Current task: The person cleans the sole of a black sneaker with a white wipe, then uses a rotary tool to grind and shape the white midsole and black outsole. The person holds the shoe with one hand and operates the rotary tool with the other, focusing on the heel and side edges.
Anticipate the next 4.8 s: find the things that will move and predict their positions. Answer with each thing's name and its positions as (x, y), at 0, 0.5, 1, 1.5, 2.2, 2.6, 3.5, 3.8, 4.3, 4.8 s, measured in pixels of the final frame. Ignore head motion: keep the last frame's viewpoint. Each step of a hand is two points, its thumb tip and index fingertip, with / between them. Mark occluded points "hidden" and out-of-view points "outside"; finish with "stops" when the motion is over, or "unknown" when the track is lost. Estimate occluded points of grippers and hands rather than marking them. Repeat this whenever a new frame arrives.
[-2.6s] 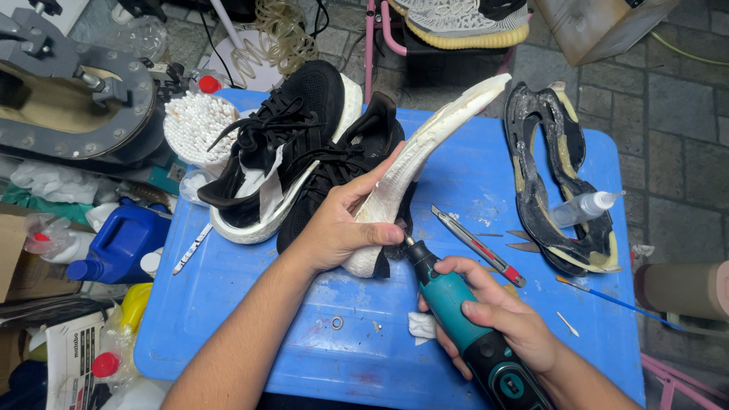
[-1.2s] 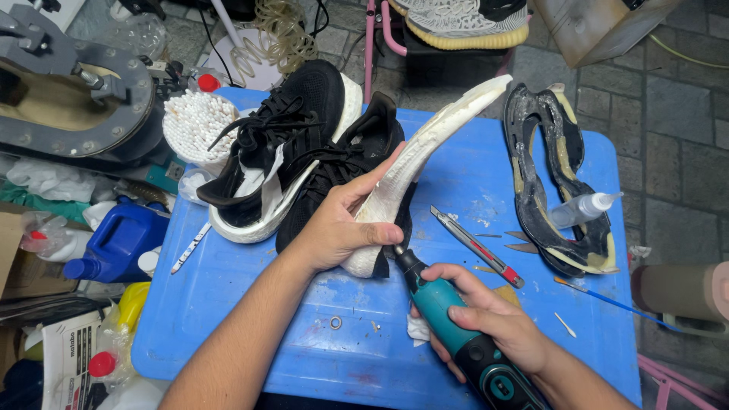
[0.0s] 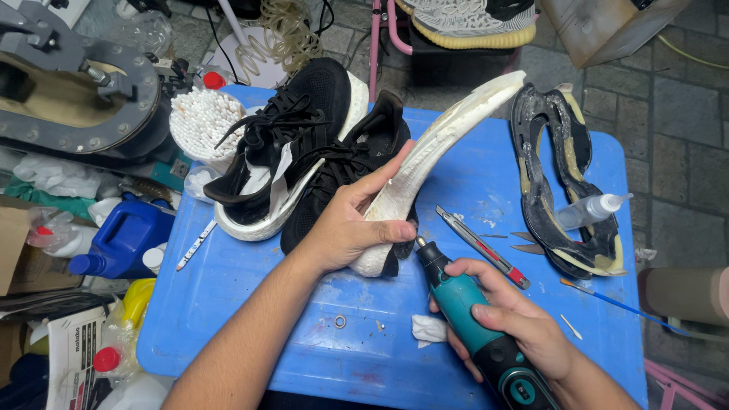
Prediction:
white shoe midsole with black heel piece: (417, 164) (416, 164) (415, 164) (418, 169) (425, 167) (411, 157) (392, 166) (390, 165) (397, 170) (402, 174)
left hand: (415, 236)/(410, 147) (413, 237)/(409, 147) (413, 237)/(407, 147) (415, 238)/(408, 148) (416, 244)/(406, 149) (408, 244)/(390, 143) (398, 239)/(392, 154) (396, 239)/(391, 152) (400, 240)/(395, 156) (395, 243)/(402, 161)
right hand: (475, 307)/(446, 269) (481, 307)/(450, 272) (477, 312)/(446, 279) (471, 318)/(440, 288) (469, 317)/(436, 290) (484, 314)/(453, 276) (473, 310)/(443, 277) (474, 312)/(446, 282) (464, 308)/(435, 278) (469, 308)/(442, 272)

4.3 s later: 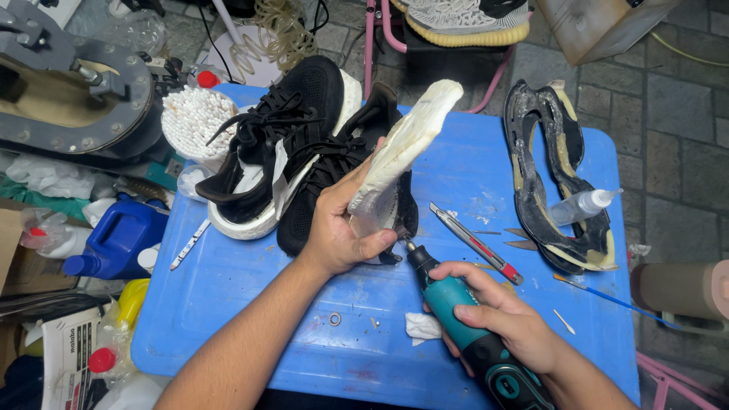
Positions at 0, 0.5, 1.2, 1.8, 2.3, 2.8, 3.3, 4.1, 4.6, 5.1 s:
white shoe midsole with black heel piece: (391, 169) (396, 173) (408, 178) (407, 178) (407, 175) (408, 176) (421, 173) (426, 173) (427, 167) (418, 164)
left hand: (395, 238)/(389, 155) (390, 241)/(397, 160) (395, 244)/(403, 160) (397, 244)/(405, 165) (397, 243)/(401, 161) (400, 243)/(401, 157) (411, 245)/(403, 152) (411, 245)/(410, 158) (414, 244)/(408, 152) (411, 239)/(403, 148)

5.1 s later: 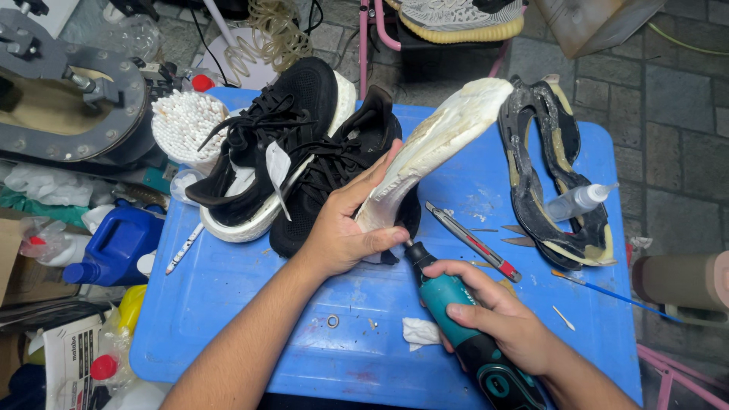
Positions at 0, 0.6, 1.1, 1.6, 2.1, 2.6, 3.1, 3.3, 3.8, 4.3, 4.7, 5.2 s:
white shoe midsole with black heel piece: (413, 164) (355, 182) (355, 195) (356, 196) (354, 195) (351, 192) (355, 181) (358, 180) (355, 177) (337, 194) (342, 208) (350, 214)
teal and black rotary tool: (459, 322) (468, 328) (470, 324) (472, 322) (471, 323) (471, 322) (472, 320) (472, 320) (470, 320) (479, 316) stops
left hand: (407, 239)/(399, 148) (370, 235)/(362, 196) (370, 246)/(374, 183) (370, 246)/(372, 182) (369, 245)/(374, 184) (370, 242)/(378, 185) (370, 236)/(367, 186) (373, 234)/(365, 182) (372, 233)/(366, 184) (374, 233)/(362, 139) (365, 243)/(375, 143) (364, 244)/(391, 149)
right hand: (452, 306)/(429, 272) (463, 314)/(434, 274) (461, 309)/(439, 273) (463, 304)/(435, 270) (463, 306)/(435, 273) (464, 309)/(439, 272) (462, 310)/(440, 275) (462, 311)/(440, 277) (463, 311)/(442, 277) (473, 308)/(450, 272) (476, 299)/(452, 264) (469, 295)/(442, 261)

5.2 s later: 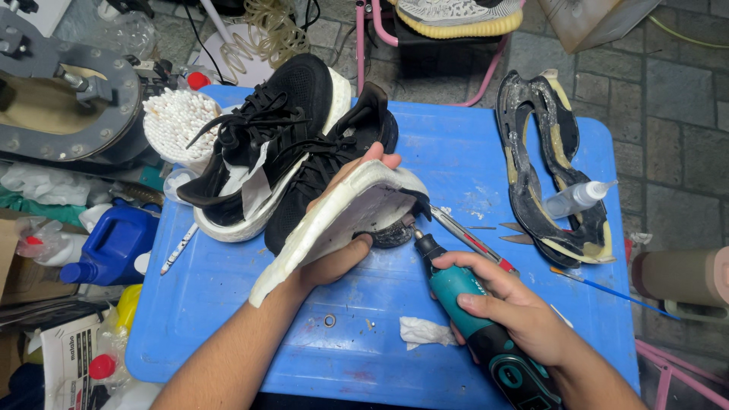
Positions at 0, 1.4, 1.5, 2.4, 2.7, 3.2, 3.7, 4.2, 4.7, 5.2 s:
white shoe midsole with black heel piece: (338, 216) (338, 231) (331, 240) (325, 236) (325, 235) (329, 238) (330, 238) (329, 238) (332, 241) (337, 248)
teal and black rotary tool: (472, 314) (474, 314) (477, 316) (480, 308) (480, 308) (480, 311) (481, 310) (488, 311) (488, 313) (481, 315)
left hand: (354, 246)/(378, 150) (367, 255)/(389, 156) (368, 263)/(384, 164) (362, 260)/(391, 181) (361, 252)/(395, 186) (368, 234)/(397, 184) (361, 247)/(398, 186) (368, 237)/(398, 186) (366, 246)/(399, 187) (364, 255)/(401, 188)
right hand: (462, 296)/(436, 261) (468, 296)/(434, 259) (470, 299)/(436, 263) (472, 289)/(443, 254) (471, 290)/(441, 256) (472, 293)/(439, 256) (471, 292)/(443, 260) (480, 294)/(446, 259) (477, 294)/(444, 258) (472, 295)/(441, 261)

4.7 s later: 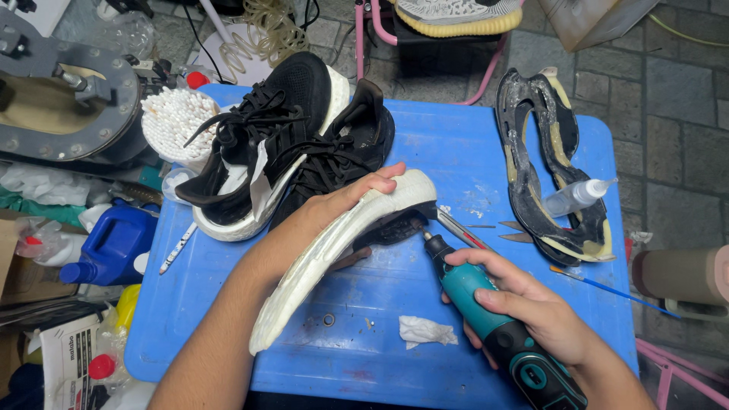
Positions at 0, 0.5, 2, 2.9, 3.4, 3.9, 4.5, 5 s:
white shoe midsole with black heel piece: (330, 239) (336, 246) (336, 252) (336, 248) (340, 248) stops
left hand: (365, 244)/(398, 185) (363, 253)/(400, 185) (369, 246)/(394, 188) (369, 256)/(391, 186) (376, 245)/(386, 185) (375, 245)/(393, 192) (379, 251)/(397, 194) (378, 252)/(391, 187)

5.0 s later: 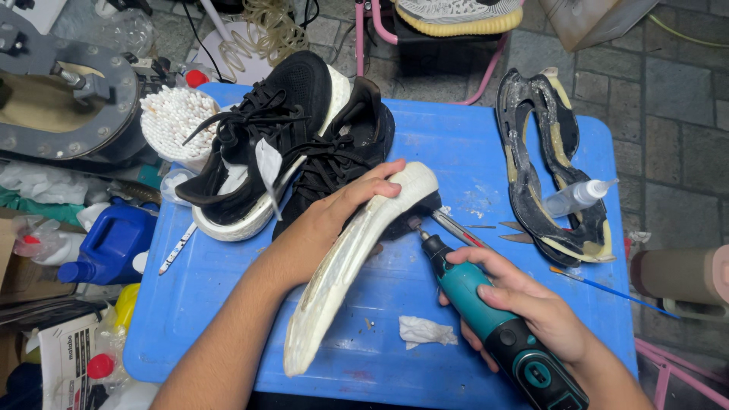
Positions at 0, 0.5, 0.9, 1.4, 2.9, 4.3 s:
white shoe midsole with black heel piece: (349, 249) (352, 238) (377, 252) (355, 241) (365, 250) (365, 250)
teal and black rotary tool: (486, 310) (529, 338) (530, 333) (520, 295) (508, 291) (503, 295)
left hand: (383, 249)/(396, 185) (386, 268)/(379, 167) (347, 252)/(387, 202) (357, 214)/(383, 171) (370, 219)/(388, 191) (373, 221)/(391, 194)
right hand: (482, 288)/(448, 258) (542, 353)/(509, 286) (526, 351)/(510, 280) (498, 303)/(482, 239) (481, 285)/(465, 233) (479, 286)/(461, 235)

